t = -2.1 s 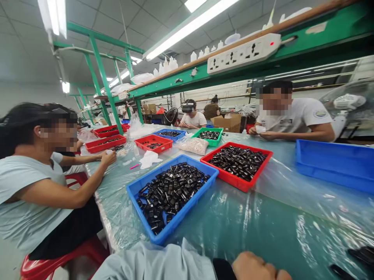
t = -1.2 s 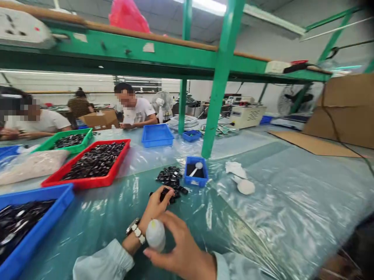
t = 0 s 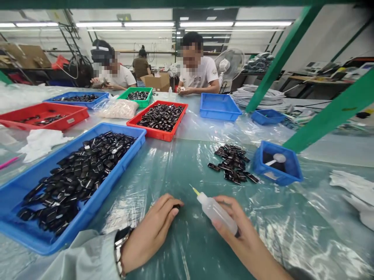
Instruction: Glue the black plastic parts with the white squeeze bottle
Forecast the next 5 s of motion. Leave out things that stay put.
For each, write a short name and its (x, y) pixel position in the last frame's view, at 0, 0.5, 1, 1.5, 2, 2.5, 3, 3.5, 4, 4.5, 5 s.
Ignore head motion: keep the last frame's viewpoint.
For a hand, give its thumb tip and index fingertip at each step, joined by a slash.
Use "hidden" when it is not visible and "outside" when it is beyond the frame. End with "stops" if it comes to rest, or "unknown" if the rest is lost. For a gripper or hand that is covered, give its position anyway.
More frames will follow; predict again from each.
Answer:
white squeeze bottle with yellow nozzle: (218, 214) (220, 218) (220, 222) (220, 221) (224, 223) (225, 224) (227, 224) (226, 224) (225, 223) (220, 195) (217, 195)
black plastic part: (176, 206) (171, 207) (177, 215) (179, 222) (180, 226) (181, 226) (183, 226) (182, 225) (182, 224) (174, 211) (177, 216)
left hand: (177, 208)/(186, 208) (179, 209)/(182, 203) (183, 220)/(187, 212) (185, 229)/(186, 216) (187, 233)/(188, 221) (186, 230)/(191, 225) (184, 230)/(191, 218) (184, 232)/(190, 219) (183, 230)/(189, 219) (176, 216)/(181, 205) (179, 220)/(184, 212)
right hand: (214, 214)/(211, 201) (215, 216)/(209, 211) (216, 216)/(212, 213) (219, 212)/(213, 219) (221, 215)/(216, 223) (222, 218)/(217, 219) (225, 220)/(219, 218) (224, 220)/(219, 218) (224, 219)/(219, 216) (218, 203)/(215, 190) (206, 226)/(193, 222)

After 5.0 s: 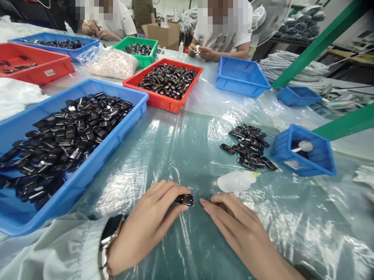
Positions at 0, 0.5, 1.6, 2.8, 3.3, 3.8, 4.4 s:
white squeeze bottle with yellow nozzle: (236, 181) (236, 181) (236, 181) (245, 182) (245, 184) (237, 189) (245, 221)
black plastic part: (184, 200) (189, 208) hidden hidden hidden hidden hidden
black plastic part: (227, 149) (227, 149) (227, 149) (228, 153) (190, 186) (170, 188) (180, 194)
left hand: (186, 204)/(193, 196) (191, 213)/(200, 206) (122, 147)/(115, 112) (228, 155)/(227, 149) (192, 174)/(196, 175) (188, 180)/(184, 200) (188, 197)/(196, 188)
right hand: (215, 212)/(200, 205) (202, 216)/(204, 220) (270, 192)/(280, 178) (239, 186)/(237, 171) (238, 186)/(237, 172) (230, 191)/(227, 177) (233, 220)/(229, 202)

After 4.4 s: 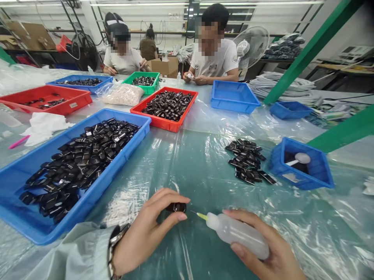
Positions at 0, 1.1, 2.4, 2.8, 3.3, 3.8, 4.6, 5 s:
white squeeze bottle with yellow nozzle: (240, 235) (237, 239) (240, 236) (242, 236) (242, 236) (243, 238) (235, 189) (235, 189)
black plastic part: (177, 207) (185, 224) (188, 219) (189, 222) (188, 223) (190, 228) (170, 194) (177, 203)
left hand: (185, 210)/(192, 202) (192, 233)/(201, 214) (185, 226)/(197, 206) (187, 227)/(198, 210) (188, 229)/(197, 214) (189, 234)/(198, 217) (174, 200)/(180, 191) (180, 209)/(188, 198)
right hand: (229, 235)/(224, 216) (233, 240)/(222, 222) (235, 240)/(225, 221) (239, 240)/(227, 221) (239, 243)/(227, 219) (237, 246)/(226, 222) (240, 207)/(245, 196) (193, 203)/(184, 203)

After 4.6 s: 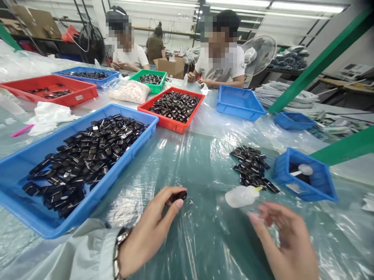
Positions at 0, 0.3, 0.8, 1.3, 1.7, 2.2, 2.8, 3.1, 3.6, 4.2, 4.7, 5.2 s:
white squeeze bottle with yellow nozzle: (241, 196) (241, 196) (241, 196) (241, 196) (241, 196) (241, 196) (249, 207) (249, 207) (239, 206) (234, 221) (242, 235) (245, 241)
black plastic part: (179, 195) (185, 205) (188, 208) (194, 219) (199, 232) hidden hidden hidden hidden hidden hidden hidden
black plastic part: hidden hidden hidden hidden hidden hidden hidden (227, 180) (184, 203) (175, 195) (186, 209) (190, 226)
left hand: (182, 201)/(187, 193) (188, 211)/(196, 201) (188, 213)/(197, 201) (190, 221)/(203, 210) (198, 231)/(212, 219) (152, 175)/(153, 148) (246, 167)/(240, 164) (235, 181)/(227, 175) (198, 199)/(194, 211) (180, 196)/(185, 199) (190, 216)/(198, 208) (201, 236)/(205, 224)
right hand: (247, 213)/(252, 203) (199, 206)/(190, 205) (199, 208)/(197, 215) (201, 222)/(205, 227) (202, 231)/(200, 223) (250, 206)/(272, 183) (245, 216)/(244, 200) (245, 217)/(244, 199) (234, 210)/(232, 197) (236, 220)/(224, 203) (237, 228)/(225, 220) (246, 231)/(230, 226)

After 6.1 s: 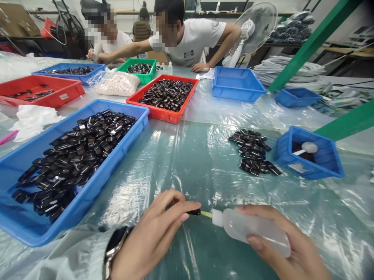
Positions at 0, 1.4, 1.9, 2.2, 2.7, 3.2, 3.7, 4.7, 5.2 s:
white squeeze bottle with yellow nozzle: (252, 230) (241, 179) (235, 176) (235, 176) (235, 176) (235, 176) (235, 176) (235, 176) (251, 216)
black plastic part: (193, 212) (170, 181) (178, 191) (180, 194) (182, 199) (186, 206) (189, 209) hidden hidden
left hand: (187, 215)/(203, 207) (171, 183)/(174, 175) (177, 194)/(182, 185) (178, 198)/(184, 189) (181, 203)/(188, 195) (183, 208)/(192, 200) (182, 210)/(194, 202) unknown
right hand: (246, 227)/(238, 216) (237, 185)/(234, 172) (202, 202)/(192, 197) (196, 193)/(189, 198) (198, 198)/(195, 201) (198, 203)/(200, 208) (199, 207)/(199, 206) (244, 182)/(266, 159) (243, 223)/(253, 203)

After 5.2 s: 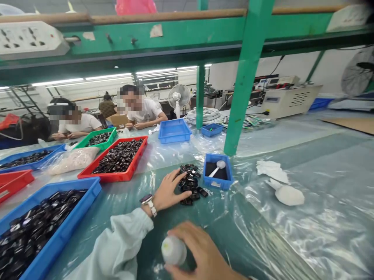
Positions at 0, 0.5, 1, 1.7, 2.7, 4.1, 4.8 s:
white squeeze bottle with yellow nozzle: (174, 250) (174, 247) (166, 255) (175, 250) (154, 246) (165, 259) (168, 262)
black plastic part: hidden hidden hidden (188, 191) outside (121, 267) (124, 278)
small pile of black plastic parts: (191, 184) (186, 189) (160, 205) (148, 207) stops
left hand: (188, 190)/(186, 172) (197, 180)/(197, 174) (178, 196)/(180, 181) (191, 192)/(192, 189) outside (122, 270)/(130, 261) outside/(134, 266)
right hand: (171, 263)/(169, 238) (168, 260)/(170, 234) (160, 273)/(161, 243) (166, 267)/(168, 242) (147, 254)/(149, 241) (158, 257)/(160, 251) (158, 258)/(163, 253)

